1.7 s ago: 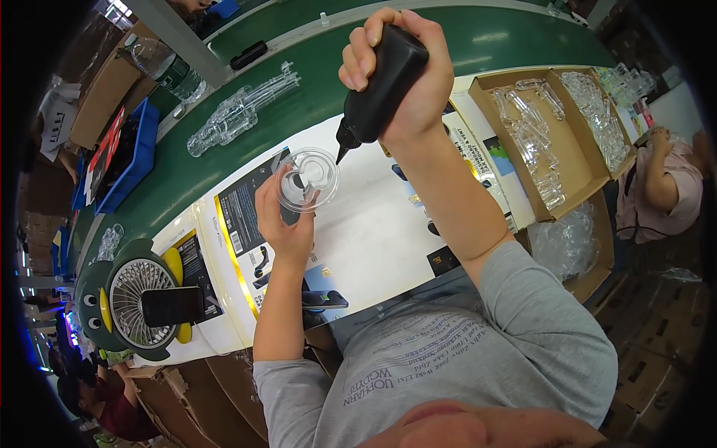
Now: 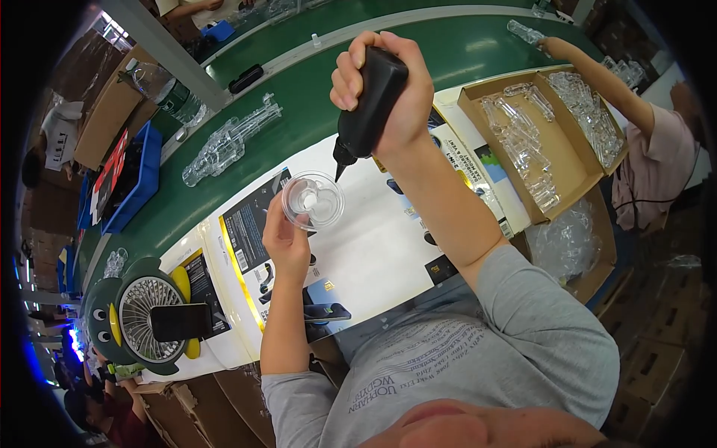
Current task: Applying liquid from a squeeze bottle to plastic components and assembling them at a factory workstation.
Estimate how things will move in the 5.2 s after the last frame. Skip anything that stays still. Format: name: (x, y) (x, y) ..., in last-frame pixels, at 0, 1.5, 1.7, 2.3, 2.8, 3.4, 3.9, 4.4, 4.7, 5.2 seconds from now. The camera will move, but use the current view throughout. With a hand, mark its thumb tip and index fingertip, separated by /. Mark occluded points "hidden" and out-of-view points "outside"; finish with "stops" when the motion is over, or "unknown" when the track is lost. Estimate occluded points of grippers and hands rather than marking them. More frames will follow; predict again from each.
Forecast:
black squeeze bottle: hidden hidden (364, 111) (369, 111) (366, 115) (362, 120) (349, 142) (349, 141) (347, 148) (338, 157)
clear plastic component with round base: (311, 202) (314, 212) (316, 210) (325, 220) (343, 237) (348, 245) (348, 255) (362, 259) (366, 262) (370, 261)
left hand: (306, 211)/(292, 187) (311, 216)/(300, 187) (312, 216)/(301, 186) (319, 224)/(313, 195) (326, 240)/(329, 212) (334, 248)/(342, 219) (336, 254)/(346, 232) (347, 256)/(359, 234) (349, 255)/(363, 239) (349, 257)/(358, 245)

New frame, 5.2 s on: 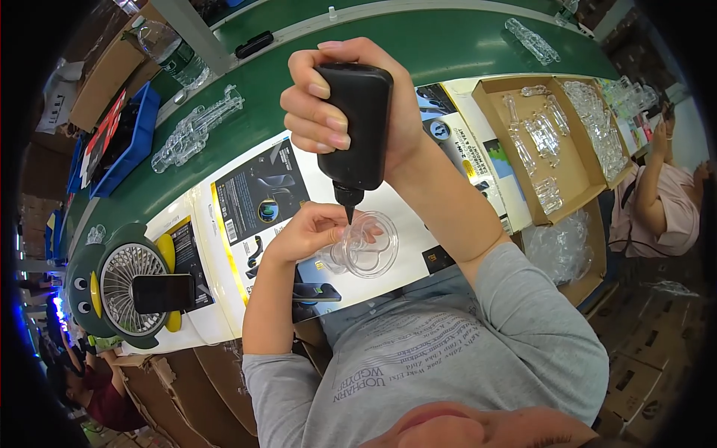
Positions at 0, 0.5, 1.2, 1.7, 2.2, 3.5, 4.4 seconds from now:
black squeeze bottle: (353, 129) (377, 53) (342, 96) (348, 131) (350, 139) stops
clear plastic component with round base: (365, 244) (304, 194) (275, 165) (276, 161) (298, 162) (321, 169) (327, 166)
left hand: (344, 238)/(354, 227) (300, 191)/(306, 164) (258, 161)/(268, 135) (260, 157)/(268, 134) (278, 169)/(273, 139) (268, 163)/(285, 169) (275, 160)/(291, 165)
right hand: (331, 44)/(335, 91) (343, 42)/(372, 14) (348, 139)/(331, 143) (354, 163)/(324, 154) (306, 209)/(306, 147) (322, 207)/(318, 173) (325, 205)/(321, 174)

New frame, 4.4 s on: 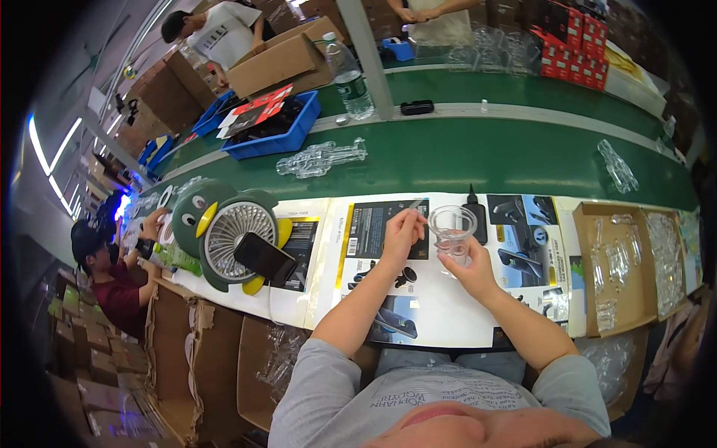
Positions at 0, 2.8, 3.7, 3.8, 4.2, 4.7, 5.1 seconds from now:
clear plastic component with round base: (453, 232) hidden (455, 232) (454, 231) (454, 234) (436, 230) (459, 223)
small clear plastic tube: (413, 207) hidden (414, 207) (414, 208) (413, 208) (408, 217) (405, 223)

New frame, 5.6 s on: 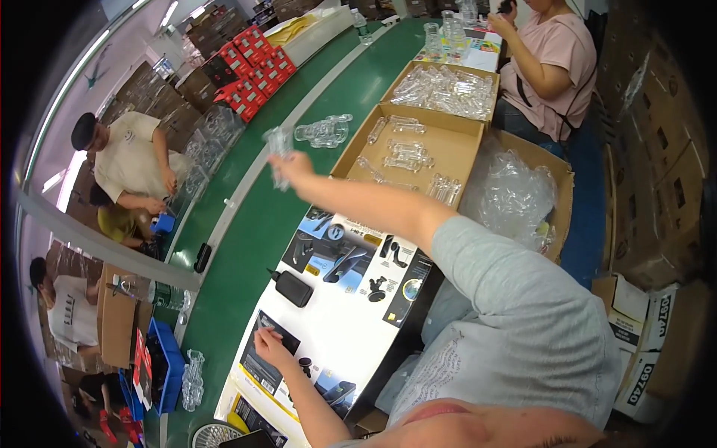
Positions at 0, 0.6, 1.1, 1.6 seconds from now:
clear plastic component with round base: (279, 156) (324, 128) (262, 196) (283, 328)
clear plastic bottle-shaped component: (324, 131) (321, 131) (245, 192) (256, 327)
left hand: (261, 323)/(275, 326) (266, 323)/(280, 327) (256, 329)/(269, 332) (241, 340)/(253, 318)
right hand: (274, 152)/(281, 158) (313, 127)/(318, 132) (258, 195)/(261, 205) (315, 329)/(285, 323)

